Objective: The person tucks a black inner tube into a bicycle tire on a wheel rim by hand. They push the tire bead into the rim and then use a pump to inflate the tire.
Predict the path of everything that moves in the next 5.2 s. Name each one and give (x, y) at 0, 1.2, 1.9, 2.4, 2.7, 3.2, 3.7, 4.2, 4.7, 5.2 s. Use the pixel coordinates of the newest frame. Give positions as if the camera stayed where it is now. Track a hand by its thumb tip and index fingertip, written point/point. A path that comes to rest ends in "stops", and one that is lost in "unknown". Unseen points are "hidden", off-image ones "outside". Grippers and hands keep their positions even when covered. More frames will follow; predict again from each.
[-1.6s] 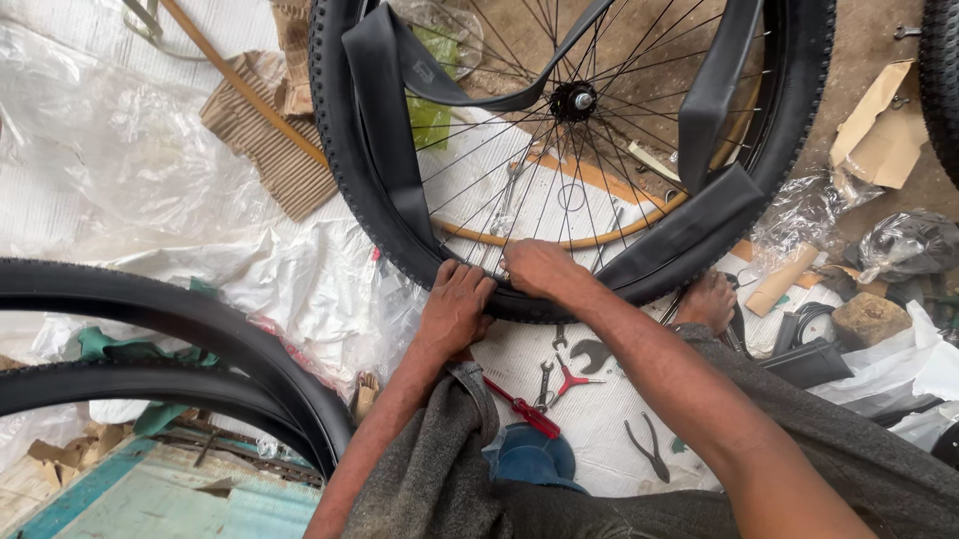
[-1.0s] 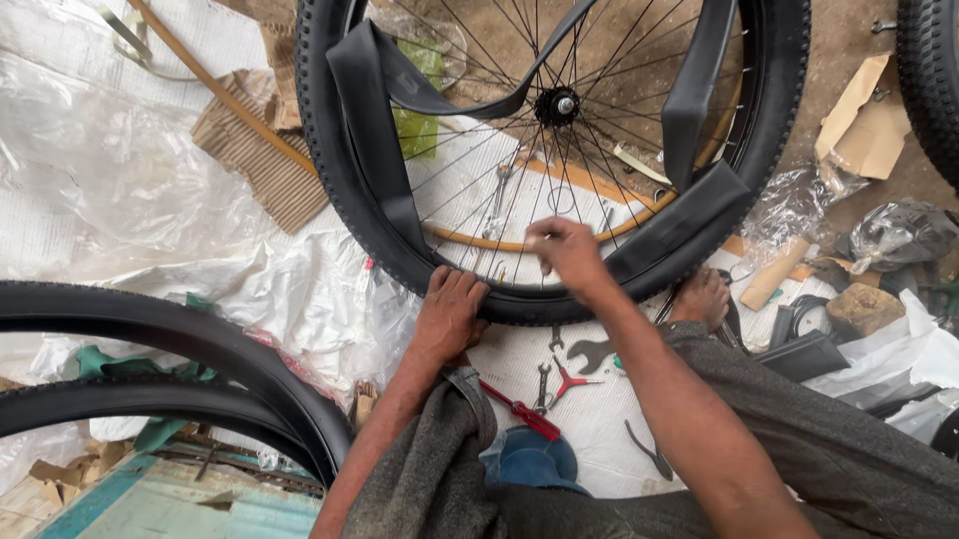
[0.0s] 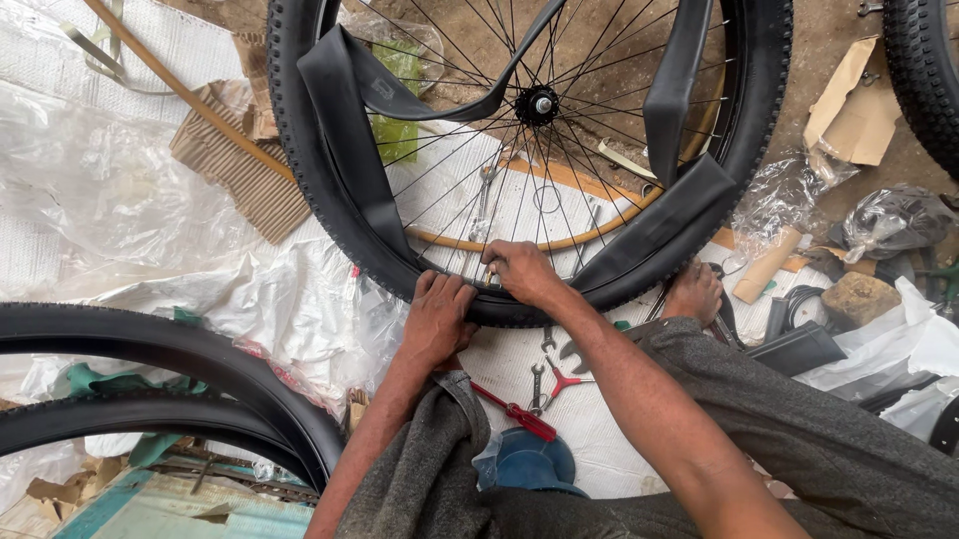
spoked bicycle wheel with black tire: (535, 105) (529, 109) (537, 93) (551, 116) (550, 117) (544, 112) (544, 102) (551, 118) (535, 105) (531, 125)
black rubber inner tube: (487, 106) (481, 111) (653, 160) (606, 197) (583, 202) (617, 240) (653, 204) (655, 200) (648, 170) (653, 164)
left hand: (472, 326)/(472, 294) (469, 329)/(467, 300) (434, 294)/(446, 272) (416, 288)/(422, 278) (415, 285)/(420, 277) (410, 284)/(417, 274) (408, 280)/(413, 276) (462, 314)/(469, 302) (389, 278)/(397, 258) (459, 330)/(459, 307)
right hand: (495, 260)/(488, 259) (478, 270)/(480, 259) (617, 185)/(644, 164) (654, 118)/(683, 103) (514, 251)/(493, 234) (548, 235)/(541, 230) (511, 287)/(499, 281) (510, 309)/(501, 308) (482, 307)/(475, 289) (480, 332)/(479, 310)

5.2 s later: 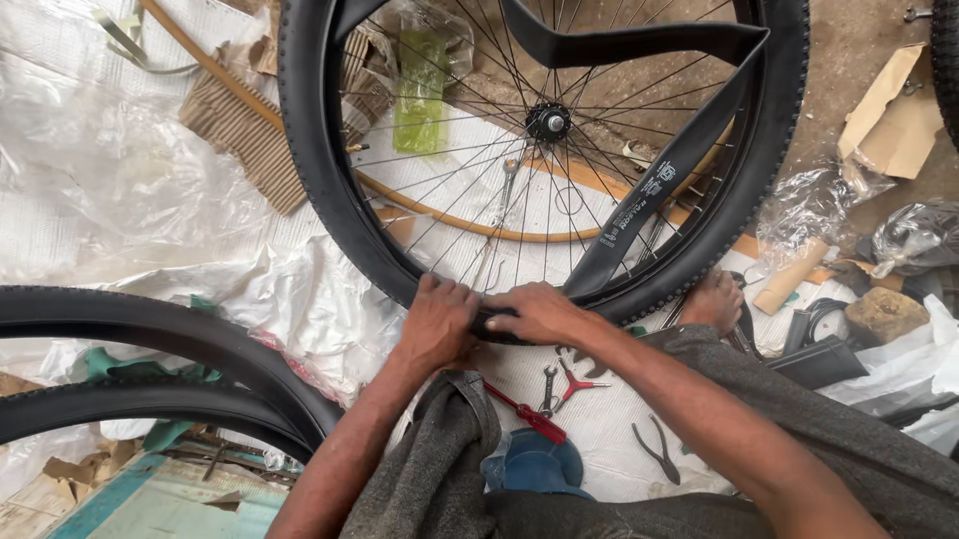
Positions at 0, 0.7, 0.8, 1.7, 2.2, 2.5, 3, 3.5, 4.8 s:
spoked bicycle wheel with black tire: (547, 121) (537, 110) (531, 140) (541, 127) (538, 125) (541, 123) (538, 134) (538, 113) (539, 123)
black rubber inner tube: (674, 162) (676, 164) (694, 157) (652, 150) (572, 147) (573, 141) (572, 141) (556, 140) (683, 191)
left hand: (472, 330)/(472, 307) (427, 332)/(435, 312) (433, 328)/(439, 316) (427, 343)/(440, 282) (423, 338)/(437, 278) (417, 332)/(433, 290) (470, 333)/(471, 321) (437, 346)/(460, 291) (448, 348)/(461, 292)
right hand: (493, 332)/(492, 309) (502, 326)/(485, 331) (489, 330)/(481, 332) (517, 290)/(496, 275) (499, 321)/(505, 297) (496, 344)/(500, 320) (519, 290)/(515, 267) (541, 194)/(514, 185) (702, 161)/(716, 155)

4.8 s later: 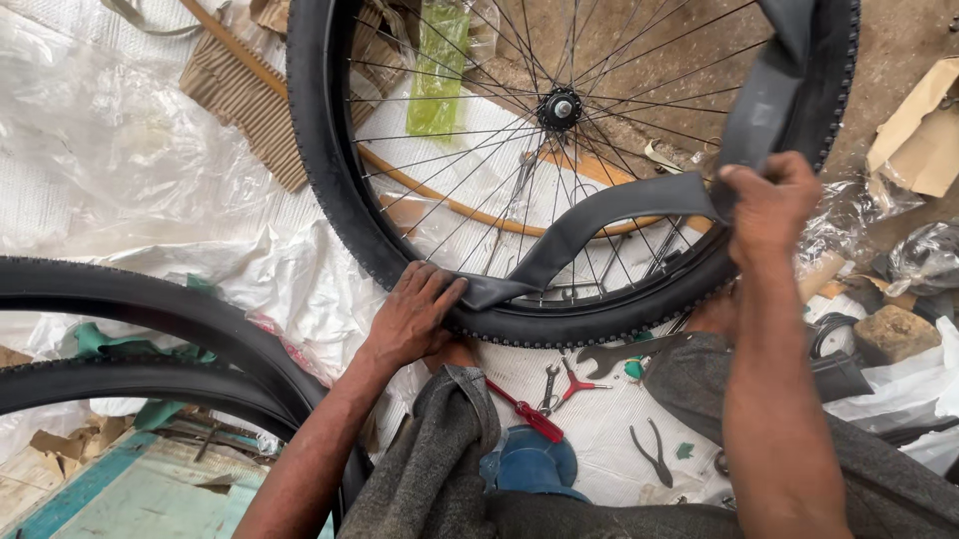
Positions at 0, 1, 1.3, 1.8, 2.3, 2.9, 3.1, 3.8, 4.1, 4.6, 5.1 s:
spoked bicycle wheel with black tire: (562, 108) (572, 115) (567, 106) (561, 114) (561, 103) (556, 119) (547, 124) (551, 119) (560, 125) (563, 119) (557, 112)
black rubber inner tube: (704, 192) (688, 245) (761, 228) (775, 134) (758, 116) (692, 130) (681, 147) (676, 164) (676, 184) (671, 221) (652, 249)
left hand: (446, 332)/(464, 277) (446, 333)/(472, 275) (444, 331)/(461, 280) (446, 309)/(457, 292) (442, 287)/(446, 278) (456, 332)/(472, 303) (460, 322)/(461, 312) (435, 322)/(476, 278) (471, 329)/(480, 309) (427, 297)/(435, 282) (488, 333)/(501, 304)
right hand: (726, 163)/(741, 159) (702, 172)/(708, 149) (527, 311)/(513, 294) (519, 317)/(515, 306) (507, 330)/(500, 299) (526, 312)/(504, 304) (510, 335)/(493, 320) (542, 303)/(524, 294) (535, 316)/(522, 315) (494, 324)/(493, 314) (541, 312)/(533, 303)

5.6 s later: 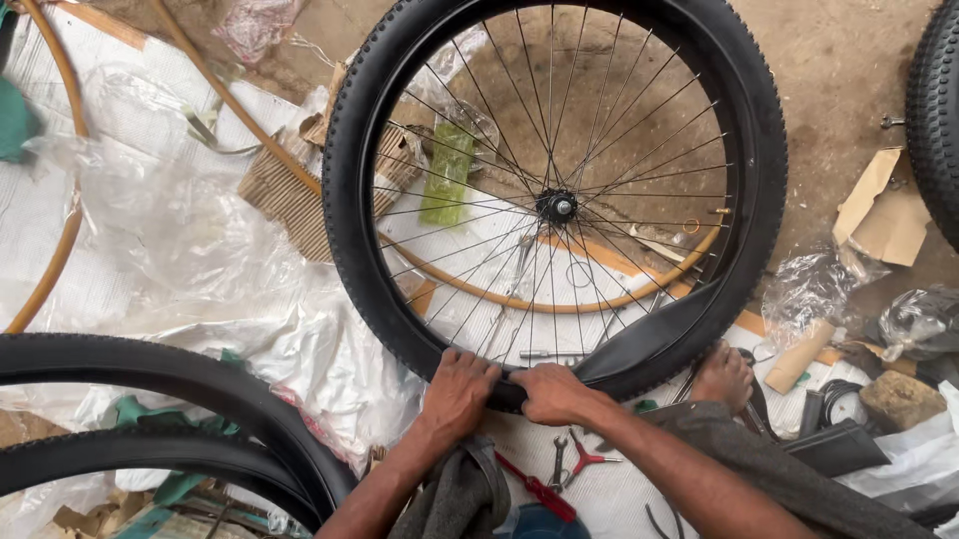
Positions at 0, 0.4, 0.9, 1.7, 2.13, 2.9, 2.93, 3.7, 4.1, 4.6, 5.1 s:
spoked bicycle wheel with black tire: (556, 204) (558, 191) (555, 185) (573, 204) (569, 186) (583, 204) (583, 201) (569, 166) (582, 134) (597, 149) (608, 154)
black rubber inner tube: (644, 338) (542, 356) hidden hidden hidden hidden hidden hidden hidden hidden hidden
left hand: (487, 375)/(491, 367) (464, 383)/(484, 337) (496, 375)/(500, 366) (422, 302)/(396, 290) (409, 296)/(403, 286) (390, 163)/(376, 147) (386, 162)/(378, 149) (411, 292)/(408, 286) (438, 258)/(414, 241) (461, 279)/(446, 270) (435, 211)/(419, 203)
right hand: (529, 397)/(513, 378) (574, 392)/(557, 360) (535, 399)/(527, 372) (521, 382)/(519, 362) (517, 387)/(511, 363) (514, 387)/(514, 362) (514, 388)/(514, 363) (433, 307)/(427, 277) (518, 326)/(518, 313) (497, 321)/(494, 288) (456, 283)/(459, 250)

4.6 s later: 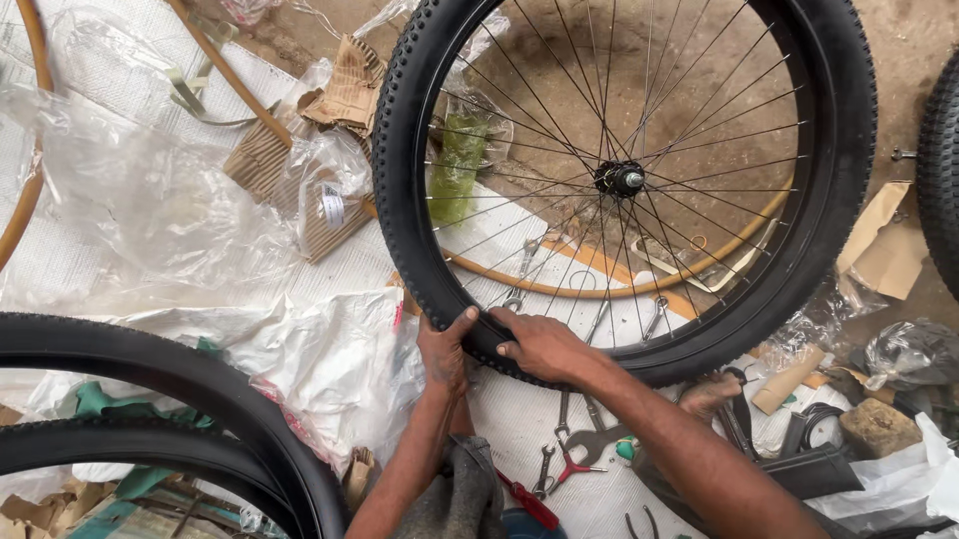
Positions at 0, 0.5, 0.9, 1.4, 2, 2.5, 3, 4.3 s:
spoked bicycle wheel with black tire: (620, 175) (638, 185) (628, 159) (640, 178) (641, 179) (642, 172) (645, 164) (646, 176)
left hand: (468, 307)/(449, 294) (446, 235)/(425, 222) (462, 274)/(429, 259) (464, 274)/(452, 253) (438, 230)/(423, 216) (448, 234)/(437, 216) (463, 264)/(429, 245) (460, 260)/(446, 236)
right hand: (503, 352)/(499, 314) (465, 314)/(469, 278) (501, 331)/(490, 306) (478, 315)/(477, 273) (456, 290)/(447, 257) (488, 321)/(490, 281) (478, 302)/(478, 274) (508, 355)/(511, 310)

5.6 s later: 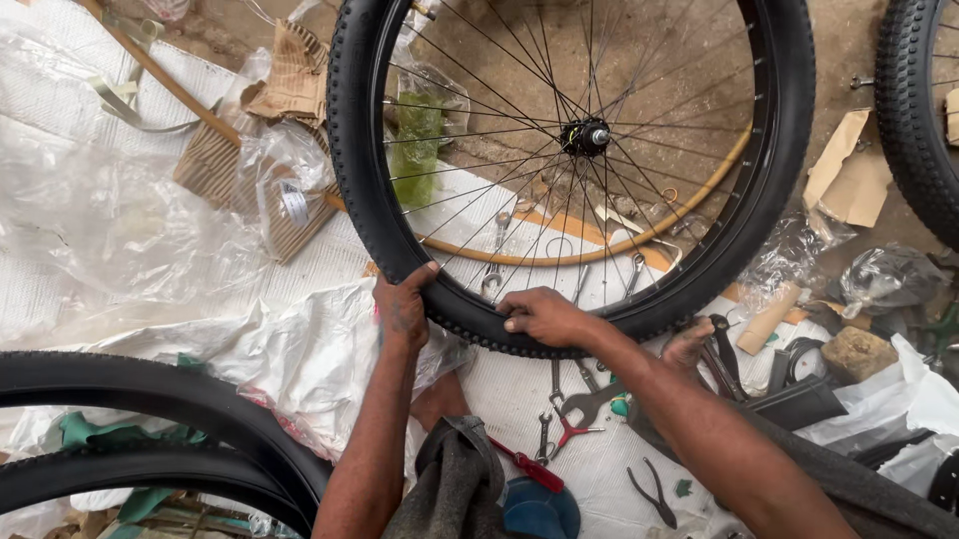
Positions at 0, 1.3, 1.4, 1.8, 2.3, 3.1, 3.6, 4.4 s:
spoked bicycle wheel with black tire: (581, 136) (577, 140) (585, 142) (586, 161) (556, 141) (602, 150) (584, 141) (594, 148)
left hand: (432, 262)/(413, 250) (446, 282)/(418, 270) (449, 284)/(418, 268) (423, 273)/(412, 254) (437, 284)/(415, 278) (436, 273)/(427, 258) (465, 293)/(435, 282) (431, 228)/(381, 210)
right hand: (506, 324)/(500, 310) (516, 332)/(505, 321) (507, 333)/(499, 321) (468, 330)/(454, 295) (471, 323)/(466, 302) (490, 333)/(488, 318) (496, 327)/(494, 303) (442, 267)/(436, 275)

